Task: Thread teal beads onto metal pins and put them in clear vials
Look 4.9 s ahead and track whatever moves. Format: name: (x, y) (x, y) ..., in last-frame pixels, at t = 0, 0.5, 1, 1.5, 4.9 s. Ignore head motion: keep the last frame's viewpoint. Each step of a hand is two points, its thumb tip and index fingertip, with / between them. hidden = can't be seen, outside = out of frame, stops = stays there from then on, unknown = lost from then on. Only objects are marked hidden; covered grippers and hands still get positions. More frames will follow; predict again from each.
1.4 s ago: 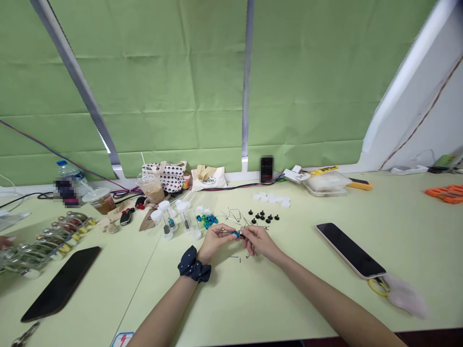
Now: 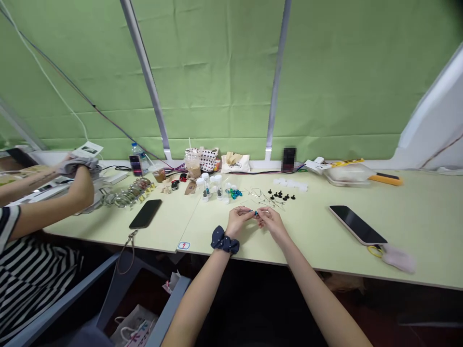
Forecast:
teal bead on a metal pin: (256, 214) (256, 229) (256, 229) (254, 229) (253, 206)
left hand: (255, 213)/(250, 211) (258, 227)/(253, 225) (256, 229)/(251, 226) (256, 226)/(252, 227) (254, 206)/(250, 210)
right hand: (258, 211)/(259, 212) (261, 229)/(258, 230) (260, 227)/(260, 230) (260, 225)/(256, 227) (257, 200)/(258, 209)

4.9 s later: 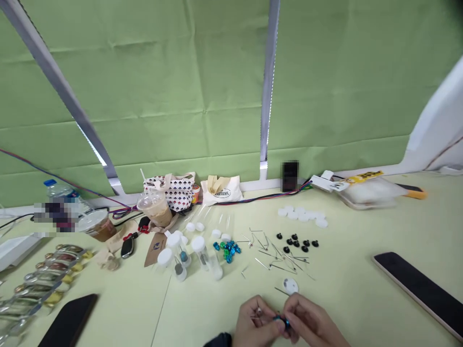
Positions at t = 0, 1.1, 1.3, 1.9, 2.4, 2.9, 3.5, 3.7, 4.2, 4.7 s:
teal bead on a metal pin: (282, 321) (283, 338) (280, 340) (283, 340) (284, 336) (282, 332) (283, 339) (282, 335) stops
left hand: (286, 328)/(273, 322) (278, 345)/(268, 331) outside/(268, 331) outside/(272, 334) outside/(274, 335) (279, 346)/(273, 329) outside/(273, 328) (276, 344)/(271, 326) (276, 343)/(271, 325) (275, 340)/(271, 326)
right hand: (290, 312)/(293, 327) (287, 331)/(281, 321) (290, 346)/(287, 332) (290, 337)/(287, 340) (290, 325)/(285, 330) (289, 324)/(285, 326) (292, 337)/(286, 332) outside/(282, 318) (293, 343)/(286, 321) (291, 335)/(286, 323)

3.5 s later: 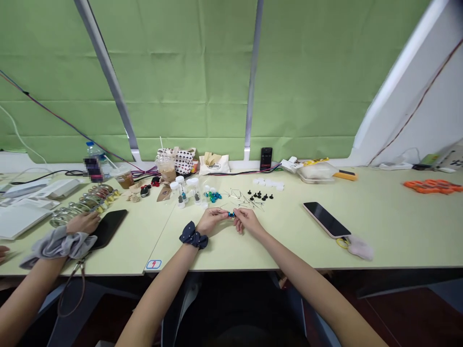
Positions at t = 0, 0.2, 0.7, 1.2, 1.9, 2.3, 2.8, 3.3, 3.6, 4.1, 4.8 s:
teal bead on a metal pin: (231, 215) (231, 213) (230, 214) (232, 215) (231, 220) (230, 222) (231, 228) (231, 195) (222, 203) (222, 209) (220, 213)
left hand: (228, 215)/(228, 213) (227, 215)/(227, 213) (227, 215)/(227, 212) (227, 215)/(227, 214) (230, 218)/(229, 218) (214, 205)/(212, 210) (209, 200)/(202, 200) (228, 219)/(223, 217) (228, 219)/(222, 216) (227, 219)/(222, 216) (224, 218)/(219, 215)
right hand: (235, 210)/(234, 216) (232, 215)/(233, 209) (235, 212)/(235, 212) (235, 211)/(236, 214) (230, 223)/(228, 207) (229, 225)/(224, 213) (230, 220)/(226, 217) (239, 190)/(236, 186) (225, 197)/(221, 193) (224, 201)/(220, 198) (231, 199)/(229, 199)

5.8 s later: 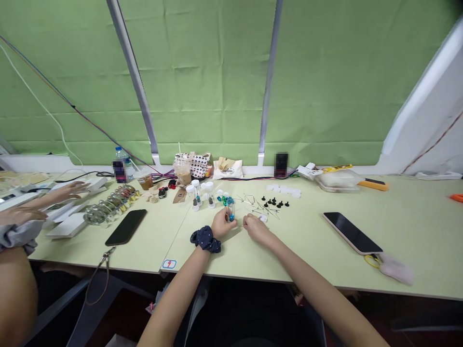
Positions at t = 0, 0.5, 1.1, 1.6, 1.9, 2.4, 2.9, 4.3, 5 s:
clear vial: (231, 212) (230, 212) (230, 213) (230, 213) (228, 212) (227, 210) (224, 210) hidden (204, 203)
white vial cap: hidden hidden hidden hidden hidden (295, 195) (269, 188) (221, 198) (202, 196)
bent metal pin: (245, 225) (243, 214) (228, 200) hidden hidden hidden hidden hidden hidden
left hand: (235, 221)/(232, 218) (234, 221)/(232, 218) (234, 220)/(232, 218) (234, 221)/(232, 217) (232, 221)/(232, 215) (233, 213)/(232, 211) (230, 213)/(230, 212) (231, 212)/(234, 209) (208, 202)/(202, 203)
right hand: (248, 226)/(245, 227) (251, 218)/(244, 215) (231, 198)/(228, 198) (267, 201)/(267, 201) (271, 200)/(269, 202) (295, 197)/(298, 193) (266, 191)/(270, 186) (220, 207)/(217, 201) (234, 194)/(232, 191)

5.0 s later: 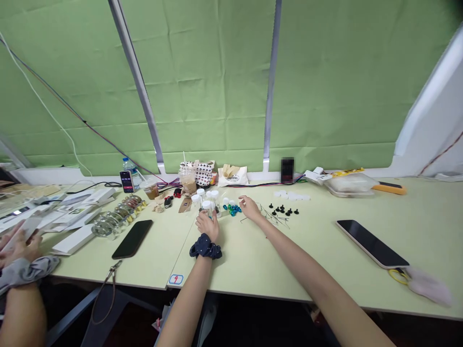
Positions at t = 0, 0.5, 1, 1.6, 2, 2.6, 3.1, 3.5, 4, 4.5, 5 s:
white vial cap: (208, 205) (205, 199) stops
teal bead: hidden hidden hidden hidden (237, 218) (244, 221) (243, 221) (243, 224) (246, 227) (235, 216) (234, 217)
straight metal pin: hidden hidden hidden hidden (261, 217) (256, 208) (251, 220) (249, 220) (248, 223) hidden hidden
left hand: (214, 211)/(208, 212) (210, 218)/(206, 212) (223, 220)/(223, 215) (236, 217)/(239, 212) (240, 220)/(239, 217) (247, 225)/(245, 217) (248, 226)/(247, 219) (250, 229)/(249, 223) (249, 223)/(251, 224) (235, 211)/(237, 211) (234, 210)/(236, 211)
right hand: (241, 202)/(238, 199) (230, 200)/(232, 201) (239, 198)/(237, 196) (260, 216)/(259, 216) (266, 218)/(263, 218) (257, 210)/(257, 212) (256, 223)/(253, 224) (256, 223)/(251, 220) (250, 219)/(246, 209) (249, 218)/(245, 217) (242, 223)/(242, 222)

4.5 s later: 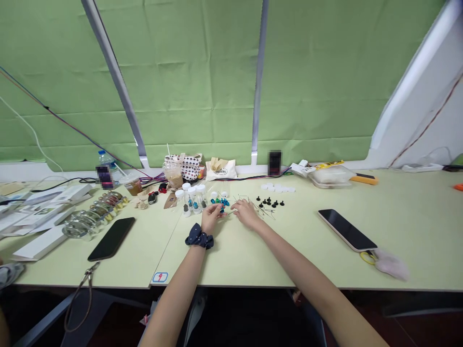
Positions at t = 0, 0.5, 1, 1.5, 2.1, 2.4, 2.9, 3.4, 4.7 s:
right hand: (236, 212)/(232, 210) (229, 217)/(229, 216) (230, 211)/(229, 211) (259, 200)/(264, 199) (262, 219)/(257, 219) (261, 220)/(256, 219) (261, 220)/(255, 220) (262, 220)/(256, 221) (241, 206)/(237, 206)

